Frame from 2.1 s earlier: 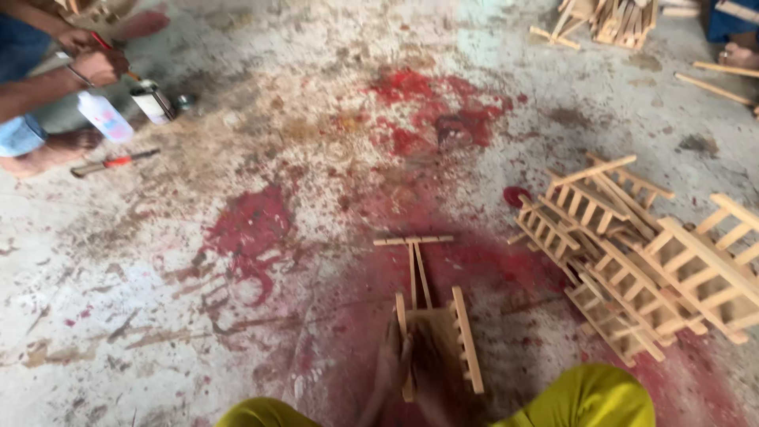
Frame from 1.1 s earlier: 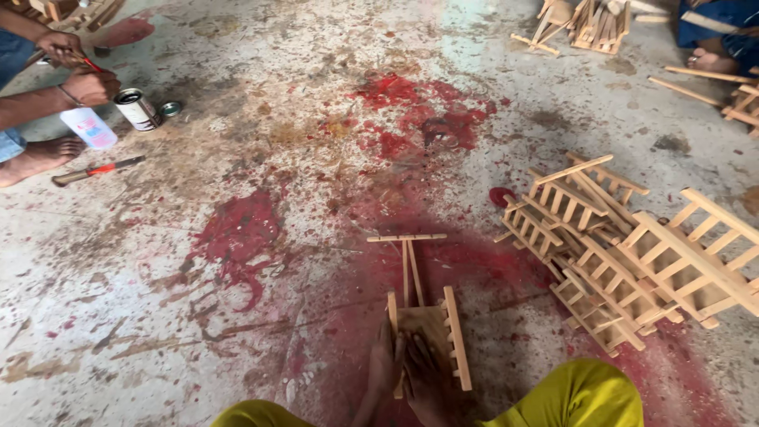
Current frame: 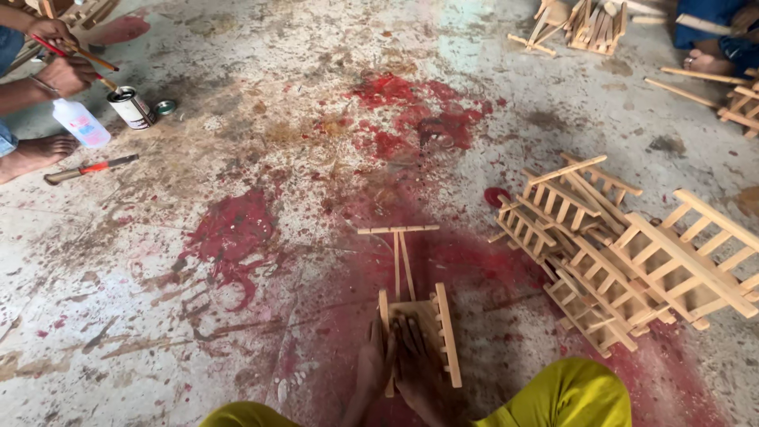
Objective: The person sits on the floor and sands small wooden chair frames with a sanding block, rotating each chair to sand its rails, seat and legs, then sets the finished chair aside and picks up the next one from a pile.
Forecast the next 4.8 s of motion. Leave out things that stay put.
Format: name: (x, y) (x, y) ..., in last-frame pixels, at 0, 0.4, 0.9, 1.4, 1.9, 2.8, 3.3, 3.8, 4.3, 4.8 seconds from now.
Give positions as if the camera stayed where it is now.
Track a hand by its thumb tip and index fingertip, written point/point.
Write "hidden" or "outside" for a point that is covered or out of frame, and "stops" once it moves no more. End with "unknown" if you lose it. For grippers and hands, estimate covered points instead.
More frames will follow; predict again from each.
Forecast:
left hand: (395, 331)/(382, 309) (394, 333)/(379, 308) (396, 346)/(378, 312) (394, 348)/(375, 314) (395, 350)/(373, 315) (396, 343)/(378, 314) stops
right hand: (386, 355)/(389, 319) (388, 337)/(398, 303) (381, 339)/(394, 305) (386, 339)/(398, 306) (384, 332)/(400, 297) (394, 376)/(388, 343) (400, 382)/(390, 349) (399, 369)/(400, 337) (402, 361)/(404, 327) (398, 367)/(397, 334)

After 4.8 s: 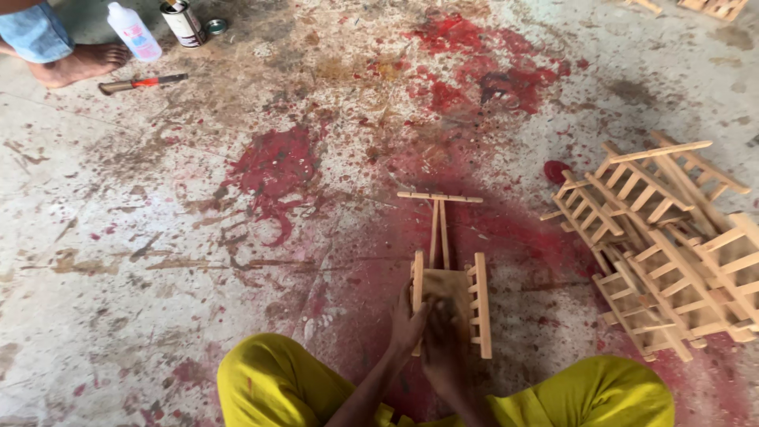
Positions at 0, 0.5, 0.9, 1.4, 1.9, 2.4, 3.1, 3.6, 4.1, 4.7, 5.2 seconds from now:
dark grey sanding block: hidden hidden hidden hidden hidden (450, 317) (446, 313) (449, 312) (450, 314) (475, 320) (466, 304)
right hand: (423, 327)/(426, 296) (418, 319)/(423, 288) (421, 299)/(426, 264) (427, 341)/(431, 307) (423, 339)/(433, 304) (429, 356)/(441, 318) (431, 339)/(440, 308) (434, 332)/(444, 301) (452, 329)/(451, 306) (479, 328)/(493, 304) (472, 321)/(471, 293)

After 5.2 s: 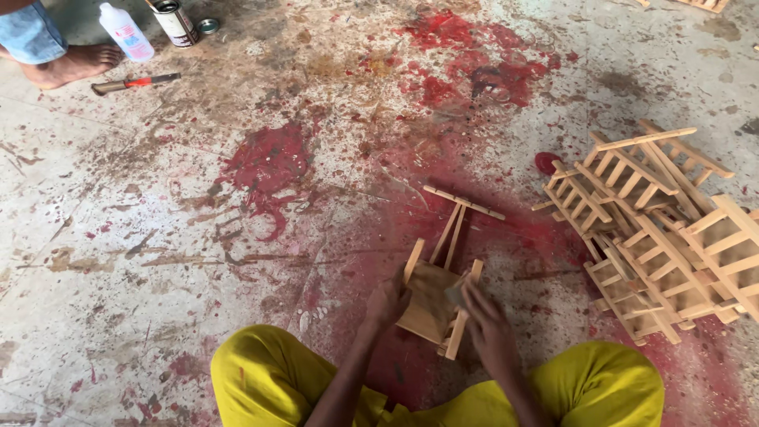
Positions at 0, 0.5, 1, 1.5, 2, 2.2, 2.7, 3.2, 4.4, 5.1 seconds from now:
small wooden chair frame with T-shaped handle: (433, 288) (432, 290) (428, 291) (425, 290) (412, 284) (415, 282) (418, 279) (413, 280) (417, 282) (418, 277)
dark grey sanding block: (459, 294) (465, 284) (455, 310) (456, 294) (448, 276) (453, 280) (473, 274) (455, 283) (464, 261) (490, 303)
left hand: (411, 287)/(405, 255) (408, 288)/(404, 258) (402, 292)/(397, 259) (397, 294)/(396, 262) (384, 292)/(380, 272) (388, 284)/(379, 254) (458, 344)/(433, 296) (434, 343)/(438, 303) (446, 344)/(445, 308) (450, 335)/(443, 300)
right hand: (466, 311)/(464, 283) (477, 310)/(453, 284) (476, 326)/(450, 299) (476, 321)/(448, 296) (462, 306)/(443, 277) (461, 303)/(446, 271) (466, 287)/(463, 261) (453, 299)/(457, 270) (463, 260)/(462, 259) (499, 291)/(494, 280)

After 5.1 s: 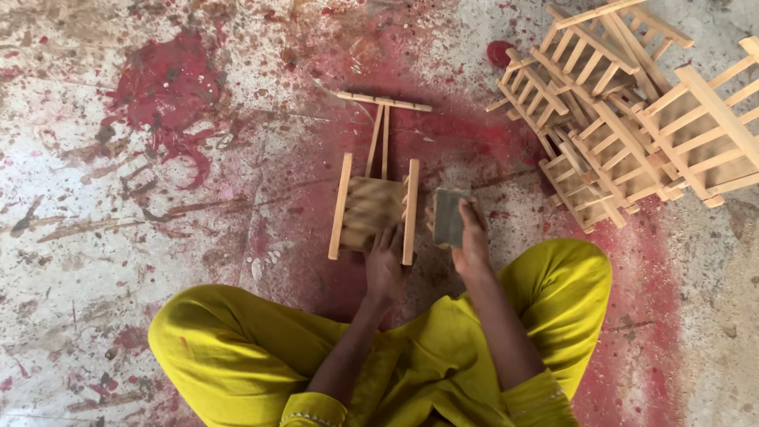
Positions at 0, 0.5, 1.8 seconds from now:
dark grey sanding block: (449, 217) (407, 222) (413, 209)
right hand: (458, 204)/(451, 193) (418, 217)/(388, 206) (408, 235)/(402, 234)

